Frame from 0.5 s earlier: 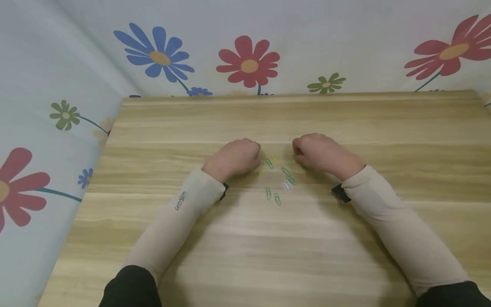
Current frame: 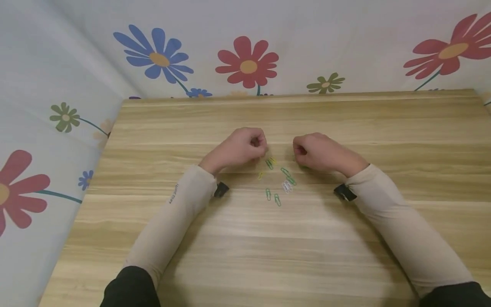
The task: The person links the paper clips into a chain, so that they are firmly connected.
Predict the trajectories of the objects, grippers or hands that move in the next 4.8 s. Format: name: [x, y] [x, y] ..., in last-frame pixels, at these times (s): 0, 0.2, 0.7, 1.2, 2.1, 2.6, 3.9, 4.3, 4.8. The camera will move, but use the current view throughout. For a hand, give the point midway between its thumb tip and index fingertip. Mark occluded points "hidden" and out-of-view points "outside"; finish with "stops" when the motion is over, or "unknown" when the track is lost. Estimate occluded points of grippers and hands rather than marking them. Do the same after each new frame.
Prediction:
green paper clip: [267, 148] [269, 145] [272, 137] [276, 132] [279, 132] [287, 144] hidden hidden hidden
green paper clip: hidden hidden [280, 139] [279, 137] [288, 133] [292, 143] [269, 121] stops
left hand: [259, 151] [266, 139] [267, 126] [266, 120] [270, 124] [287, 148] [257, 130] stops
right hand: [292, 156] [283, 149] [279, 139] [278, 139] [290, 133] [292, 139] [270, 157] [278, 159] [283, 157]

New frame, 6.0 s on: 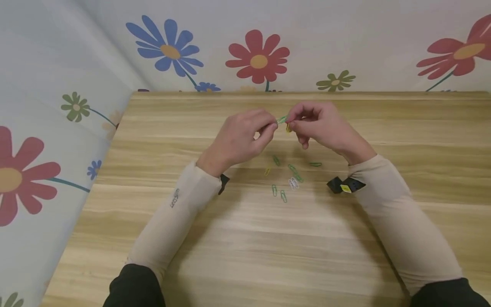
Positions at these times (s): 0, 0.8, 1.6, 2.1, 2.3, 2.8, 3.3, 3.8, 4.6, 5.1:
green paper clip: hidden hidden hidden hidden hidden [269, 144] [263, 131] [261, 132] hidden hidden
yellow paper clip: [288, 128] [291, 119] [290, 121] [295, 115] [292, 117] [283, 123] [268, 107] [272, 108] [279, 122] [275, 130]
green paper clip: [276, 160] [276, 160] [276, 160] [276, 160] [276, 160] [276, 160] [276, 160] [278, 149] [281, 124] [285, 118]
left hand: [269, 129] [270, 136] [270, 136] [270, 138] [276, 138] [274, 135] [263, 119] [267, 120] [268, 129] [266, 131]
right hand: [284, 127] [289, 116] [290, 118] [296, 113] [293, 115] [281, 122] [271, 154] [279, 152] [282, 119] [288, 114]

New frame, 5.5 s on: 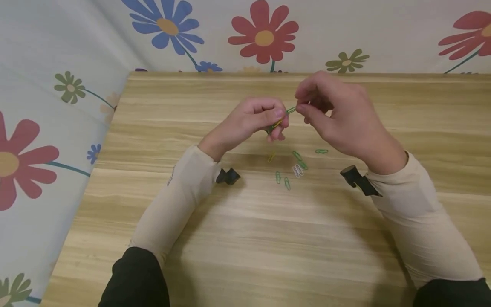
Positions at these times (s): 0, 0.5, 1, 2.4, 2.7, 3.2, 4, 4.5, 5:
green paper clip: [269, 131] hidden hidden hidden hidden [261, 139] [250, 141] [243, 142] [250, 133]
yellow paper clip: [278, 124] hidden hidden hidden hidden [273, 133] hidden hidden [254, 112]
green paper clip: [291, 110] [279, 92] [279, 89] [285, 112] [284, 109] [285, 122] hidden hidden hidden
green paper clip: [296, 155] [296, 155] hidden [294, 112] [295, 109] [297, 113] [294, 119] [275, 95] [263, 82]
left hand: [278, 121] [264, 107] [267, 105] [271, 118] [270, 114] [279, 126] [279, 131] [264, 111] [256, 98]
right hand: [294, 104] [294, 143] [293, 153] [291, 113] [292, 111] [297, 109] [295, 116] [280, 134] [270, 153]

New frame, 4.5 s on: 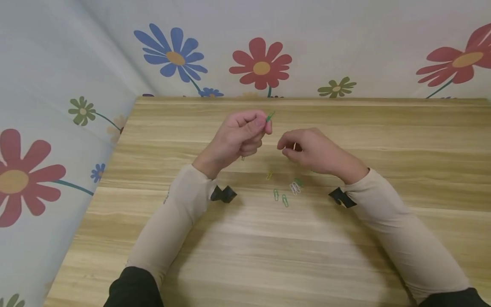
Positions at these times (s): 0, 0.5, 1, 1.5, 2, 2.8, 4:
green paper clip: [242, 158] [249, 149] [250, 150] [251, 153] [257, 157] [267, 161] [250, 155]
green paper clip: [271, 116] [260, 105] [264, 107] [265, 110] [282, 122] hidden hidden
yellow paper clip: [269, 176] [269, 176] [275, 159] [282, 140] [291, 118] [289, 123] [274, 112]
left hand: [261, 129] [254, 119] [255, 122] [256, 123] [272, 132] [276, 135] [261, 123]
right hand: [277, 151] [268, 169] [271, 177] [272, 157] [285, 128] [282, 130] [314, 168]

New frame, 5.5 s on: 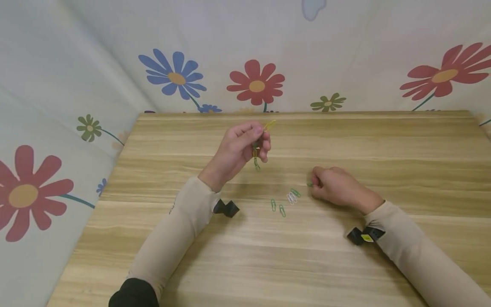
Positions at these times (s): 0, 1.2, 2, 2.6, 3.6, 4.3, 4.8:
green paper clip: [256, 165] [264, 170] [263, 183] [254, 180] [244, 177] [259, 182] hidden
yellow paper clip: [269, 125] [289, 145] [284, 154] hidden hidden hidden hidden
green paper clip: [310, 184] [298, 138] [291, 152] [279, 142] [278, 139] [290, 154] [300, 163]
green paper clip: [295, 193] [295, 193] [295, 193] [295, 193] [308, 188] [305, 169] [313, 162]
left hand: [259, 136] [276, 150] [278, 154] [264, 149] [263, 147] [277, 160] [286, 170]
right hand: [309, 186] [294, 141] [292, 150] [292, 158] [306, 187] [301, 168] [305, 158]

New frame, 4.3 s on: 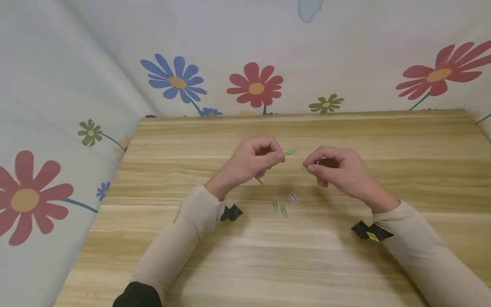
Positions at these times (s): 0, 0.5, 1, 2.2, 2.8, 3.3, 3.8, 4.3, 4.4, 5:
green paper clip: [260, 181] hidden hidden [276, 204] [252, 186] [246, 182] [257, 180] [260, 180] [261, 181] hidden
green paper clip: [289, 153] [299, 162] [302, 164] [300, 169] hidden hidden hidden hidden hidden hidden
green paper clip: [305, 168] [313, 160] [312, 160] [312, 165] [288, 145] [279, 137] [272, 129] [277, 135] [284, 139] [299, 156]
white paper clip: [294, 198] [294, 198] [294, 198] [294, 198] [294, 198] [294, 198] [293, 198] [295, 197] [297, 193] [309, 163]
left hand: [277, 159] [287, 169] [289, 171] [293, 173] [278, 155] [268, 147] [263, 141] [268, 145] [271, 148] [286, 164]
right hand: [300, 167] [304, 157] [302, 159] [310, 167] [294, 175] [285, 192] [286, 196] [293, 196] [292, 189] [308, 162]

